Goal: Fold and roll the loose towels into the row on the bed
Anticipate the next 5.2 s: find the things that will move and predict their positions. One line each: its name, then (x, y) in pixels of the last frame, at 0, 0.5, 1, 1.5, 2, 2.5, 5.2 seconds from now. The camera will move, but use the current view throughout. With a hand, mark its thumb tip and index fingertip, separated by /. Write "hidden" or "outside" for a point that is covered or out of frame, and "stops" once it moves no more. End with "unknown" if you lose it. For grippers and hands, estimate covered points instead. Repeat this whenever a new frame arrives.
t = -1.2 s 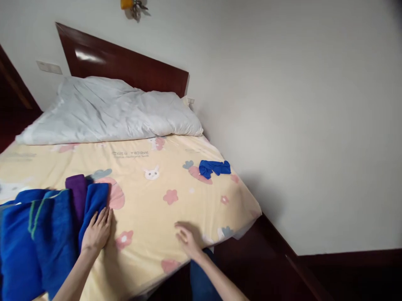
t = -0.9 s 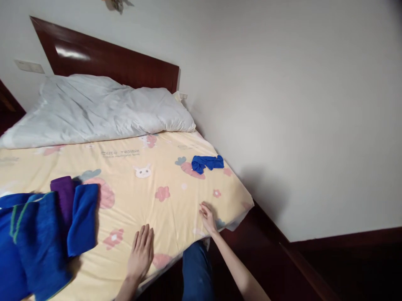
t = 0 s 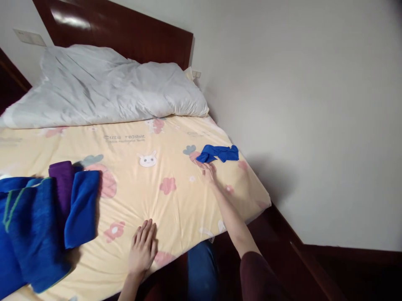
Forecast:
long blue towel with white tag: (217, 153) (187, 210) (185, 222) (196, 281) outside outside hidden
left hand: (155, 239)/(157, 223) (155, 240)/(157, 224) (150, 249)/(154, 231) outside outside outside unknown
right hand: (208, 169)/(205, 167) (168, 271)/(163, 264) (162, 297)/(155, 292) outside outside outside outside/(238, 294)

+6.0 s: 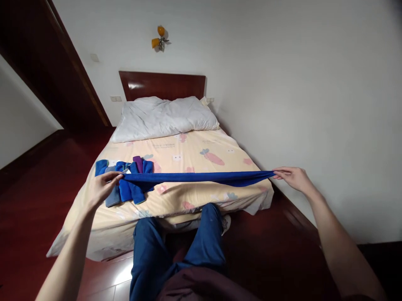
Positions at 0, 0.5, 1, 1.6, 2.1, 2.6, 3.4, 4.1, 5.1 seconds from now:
long blue towel with white tag: (200, 177) (205, 186) (208, 154) (198, 176) (198, 181) stops
left hand: (123, 175)/(121, 175) (150, 163)/(147, 163) (157, 149)/(155, 150) (160, 188)/(160, 189) (158, 198)/(161, 197) (170, 186)/(169, 181) (188, 186)/(187, 179) (169, 186)/(164, 180) (181, 175)/(179, 170)
right hand: (273, 170)/(271, 171) (270, 161)/(268, 161) (258, 150)/(256, 148) (242, 180)/(239, 181) (247, 190)/(243, 189) (234, 181)/(232, 178) (195, 185)/(194, 178) (234, 179)/(237, 174) (206, 172)/(206, 167)

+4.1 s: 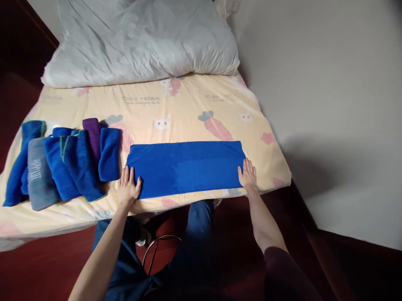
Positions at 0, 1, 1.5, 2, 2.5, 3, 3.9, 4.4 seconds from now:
left hand: (139, 179)/(132, 167) (161, 158)/(159, 149) (145, 153)/(139, 144) (146, 176)/(142, 164) (140, 196)/(135, 182) (163, 280)/(165, 278) unknown
right hand: (240, 168)/(246, 160) (200, 156)/(201, 146) (234, 148)/(237, 141) (236, 167)/(240, 156) (238, 179)/(242, 171) (202, 249)/(203, 234) (194, 195)/(192, 194) (196, 191)/(191, 188)

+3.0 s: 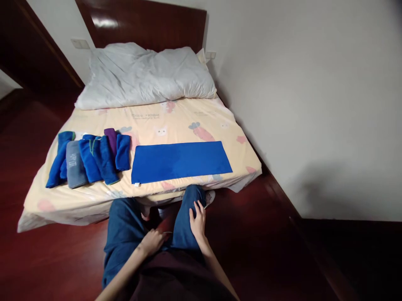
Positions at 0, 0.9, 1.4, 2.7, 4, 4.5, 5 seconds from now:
long blue towel with white tag: (182, 161) (182, 161) (182, 161) (181, 160) (160, 151) (154, 184) (158, 162)
right hand: (192, 210)/(193, 203) (186, 176)/(185, 177) (187, 175)/(184, 174) (185, 178)/(183, 179) (210, 126)/(214, 122) (210, 167)/(211, 161) (190, 130)/(194, 128)

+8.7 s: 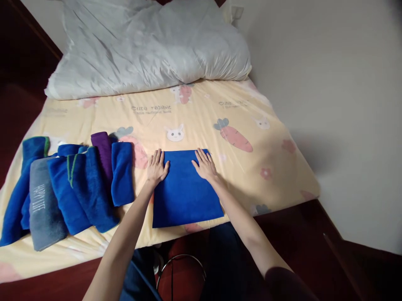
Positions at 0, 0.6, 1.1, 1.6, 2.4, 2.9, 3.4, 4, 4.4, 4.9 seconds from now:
long blue towel with white tag: (186, 187) (186, 187) (186, 187) (186, 187) (186, 187) (183, 187) (184, 198) stops
left hand: (170, 163)/(165, 151) (178, 180)/(176, 167) (183, 205)/(183, 190) (164, 230)/(160, 211) (153, 229)/(164, 218) (150, 238)/(162, 223) (147, 247)/(157, 230) (147, 246)/(155, 234) (149, 237)/(150, 235) (149, 230)/(150, 228)
right hand: (192, 162)/(194, 151) (194, 178)/(196, 166) (189, 201)/(190, 186) (217, 211)/(221, 195) (218, 228)/(208, 216) (221, 220)/(210, 211) (224, 231)/(213, 220) (224, 226)/(217, 220) unknown

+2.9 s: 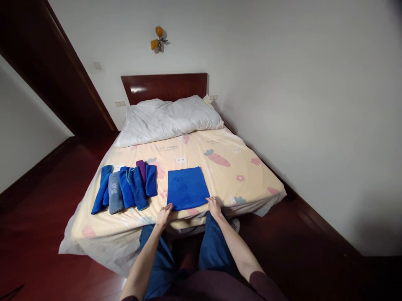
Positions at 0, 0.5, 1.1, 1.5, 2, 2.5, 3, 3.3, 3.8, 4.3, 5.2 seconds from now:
long blue towel with white tag: (187, 187) (188, 194) (187, 191) (187, 192) (188, 192) (188, 193) (187, 193) (187, 191) (187, 190) (187, 196) (188, 196)
left hand: (167, 213)/(175, 206) (166, 217)/(172, 208) (167, 213)/(171, 209) (168, 207)/(168, 210) (167, 206)/(167, 208) (168, 206)/(167, 208) (168, 206)/(169, 205) (172, 210)/(176, 205) (171, 209)/(176, 202) (167, 218)/(173, 210) (168, 208)/(168, 210)

